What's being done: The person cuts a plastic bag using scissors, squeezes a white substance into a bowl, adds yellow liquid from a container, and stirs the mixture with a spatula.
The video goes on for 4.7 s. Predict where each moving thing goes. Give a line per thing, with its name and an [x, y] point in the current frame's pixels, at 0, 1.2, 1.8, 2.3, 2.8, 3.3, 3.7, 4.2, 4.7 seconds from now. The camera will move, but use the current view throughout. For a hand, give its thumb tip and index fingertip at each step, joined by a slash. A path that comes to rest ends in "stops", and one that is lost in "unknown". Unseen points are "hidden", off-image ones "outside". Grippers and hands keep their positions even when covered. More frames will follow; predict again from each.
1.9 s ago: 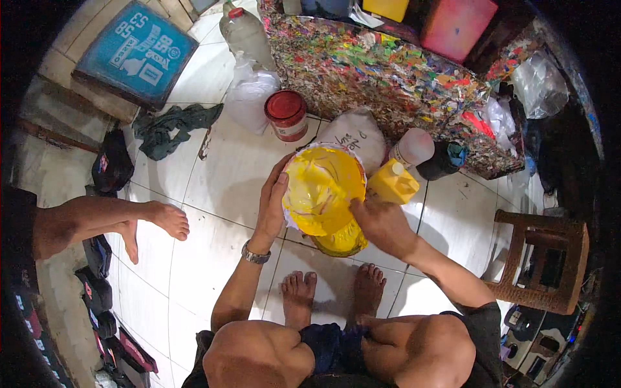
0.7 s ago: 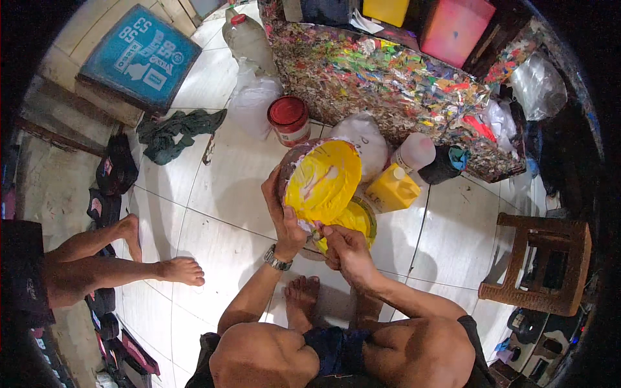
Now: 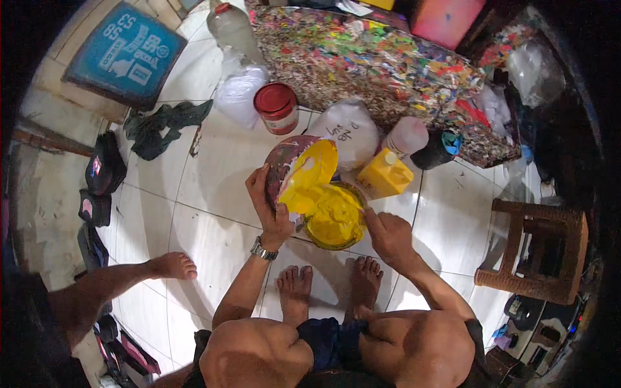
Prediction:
pink-rimmed bowl with yellow and white paste: [302, 177] [294, 183] [225, 184] [225, 173] stops
green-rimmed bowl of yellow paste: [337, 217] [337, 217] [337, 217] [337, 217] [312, 227] [291, 231] [292, 232] [312, 222] [317, 217]
dark-handled spatula: [354, 202] [339, 190] [236, 155] stops
paint-coated metal spoon: hidden hidden hidden [312, 202] [300, 226] [300, 226] [300, 226] [300, 226] [313, 219]
small blue-gray scrap: hidden hidden hidden hidden [333, 184] [332, 180] [335, 138] hidden hidden
left hand: [282, 202]/[266, 167] [252, 176]/[261, 161] [199, 197]/[202, 188] [258, 212]/[255, 202] [284, 235]/[285, 216] [258, 240]/[261, 220] [261, 238]/[263, 221] [285, 232]/[284, 217] [291, 219]/[292, 205]
right hand: [368, 224]/[366, 210] [350, 194]/[361, 194] [316, 237]/[309, 228] [371, 220]/[371, 212] [366, 214]/[371, 209] [331, 194]/[335, 189] [334, 146]/[338, 149] [360, 219]/[372, 218] [357, 229]/[360, 215]

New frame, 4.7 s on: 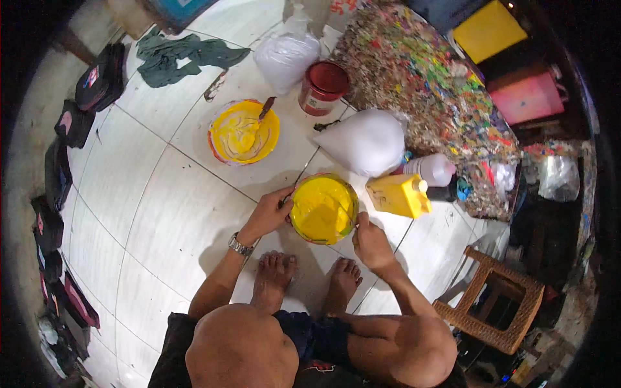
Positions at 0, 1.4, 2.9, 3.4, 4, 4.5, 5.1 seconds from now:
pink-rimmed bowl with yellow and white paste: [244, 132] [244, 132] [244, 132] [244, 132] [240, 132] [277, 166] [339, 182]
green-rimmed bowl of yellow paste: [323, 209] [324, 202] [329, 202] [326, 203] [230, 230] [214, 213] [275, 189]
paint-coated metal spoon: [348, 217] [335, 216] [361, 208] [262, 229] [262, 229] [262, 229] [333, 222]
left hand: [294, 202]/[296, 188] [296, 190]/[300, 177] [216, 166]/[218, 160] [300, 216]/[293, 195] [213, 259]/[210, 235] [195, 245]/[193, 212] [248, 215]/[236, 175]
right hand: [356, 232]/[363, 220] [338, 222]/[337, 229] [364, 216]/[370, 221] [365, 202]/[366, 203] [256, 163]/[261, 176] [303, 189]/[303, 198] [316, 229]/[324, 221]

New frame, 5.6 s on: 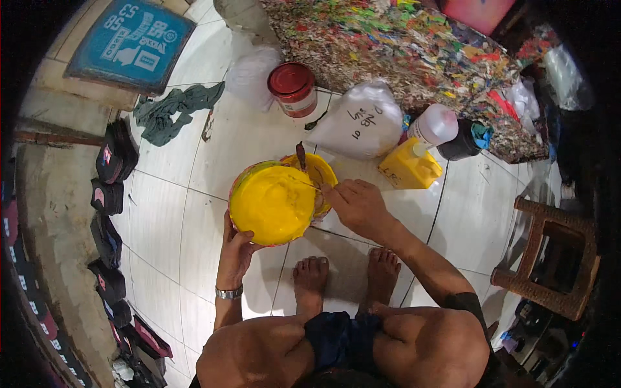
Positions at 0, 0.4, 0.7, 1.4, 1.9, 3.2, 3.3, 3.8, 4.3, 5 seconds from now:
green-rimmed bowl of yellow paste: [272, 204] [273, 203] [272, 201] [273, 200] [276, 204] [238, 188] [239, 189] [255, 192] [251, 197] [232, 215]
paint-coated metal spoon: [307, 184] [307, 200] [308, 202] [309, 202] [317, 188] [308, 144] [314, 147] [323, 181] [297, 173] [297, 173]
left hand: [252, 232]/[241, 202] [251, 230]/[240, 202] [248, 227]/[238, 199] [249, 226]/[237, 198] [250, 232]/[242, 202] [210, 216]/[212, 188] [209, 217]/[211, 187] [229, 219]/[228, 192] [227, 227]/[230, 200] [212, 250]/[213, 229]
right hand: [333, 206]/[328, 192] [327, 226]/[322, 212] [326, 231]/[321, 213] [327, 227]/[323, 212] [341, 202]/[332, 186] [354, 171]/[354, 165] [356, 170]/[356, 163] [350, 196]/[354, 193] [311, 148]/[329, 139] [293, 178]/[278, 190]

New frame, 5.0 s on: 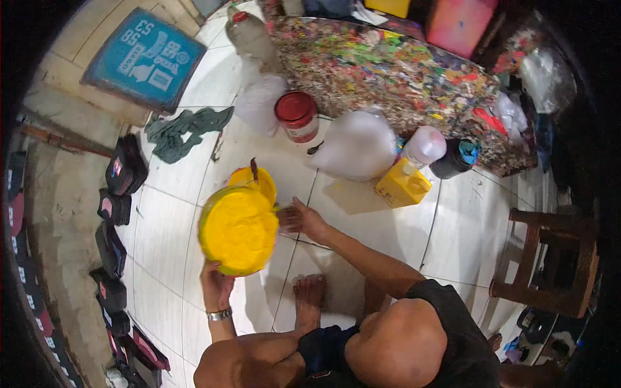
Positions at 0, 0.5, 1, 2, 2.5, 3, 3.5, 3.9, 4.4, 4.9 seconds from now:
green-rimmed bowl of yellow paste: [238, 230] [337, 222] [347, 217] stops
paint-coated metal spoon: [269, 211] [357, 227] [363, 213] [363, 214] [353, 232] [354, 237] [357, 232] [367, 217] [354, 225] [360, 219]
left hand: [217, 262]/[218, 243] [312, 239]/[312, 214] [325, 235]/[321, 214] [315, 216]/[320, 206] stops
right hand: [295, 198]/[281, 210] [370, 236]/[377, 229] [372, 224]/[378, 225] [375, 220]/[381, 222] [363, 233]/[364, 240] [362, 237]/[366, 249] [361, 238]/[369, 242] [373, 224]/[381, 228] [362, 224]/[366, 230] [368, 220]/[374, 225]

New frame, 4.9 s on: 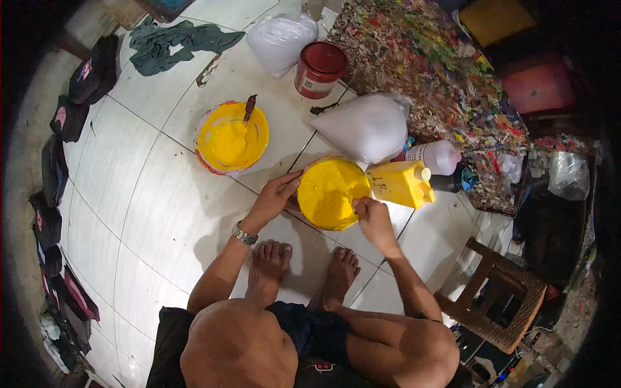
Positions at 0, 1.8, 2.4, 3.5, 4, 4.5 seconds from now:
paint-coated metal spoon: [347, 199] [364, 204] [341, 219] [343, 210] [354, 195] [345, 214]
right hand: [354, 202]/[357, 208] [375, 216]/[378, 216] [350, 219]/[353, 225] [342, 218]/[345, 221] [363, 212]/[367, 212] [356, 217]/[353, 224]

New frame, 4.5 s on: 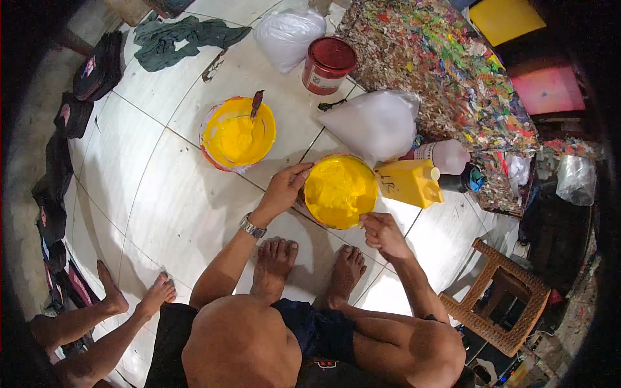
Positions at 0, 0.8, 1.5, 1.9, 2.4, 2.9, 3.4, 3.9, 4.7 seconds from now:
paint-coated metal spoon: [353, 213] [358, 203] [366, 217] [344, 221] [349, 214] [367, 194] [360, 203] [348, 211] [355, 200]
right hand: [364, 217]/[361, 224] [370, 212]/[369, 207] [374, 227]/[375, 231] [355, 223]/[352, 230] [353, 222]/[354, 224] [373, 208]/[378, 210] [370, 209]/[367, 214] [355, 214]/[357, 217] [359, 207]/[361, 211]

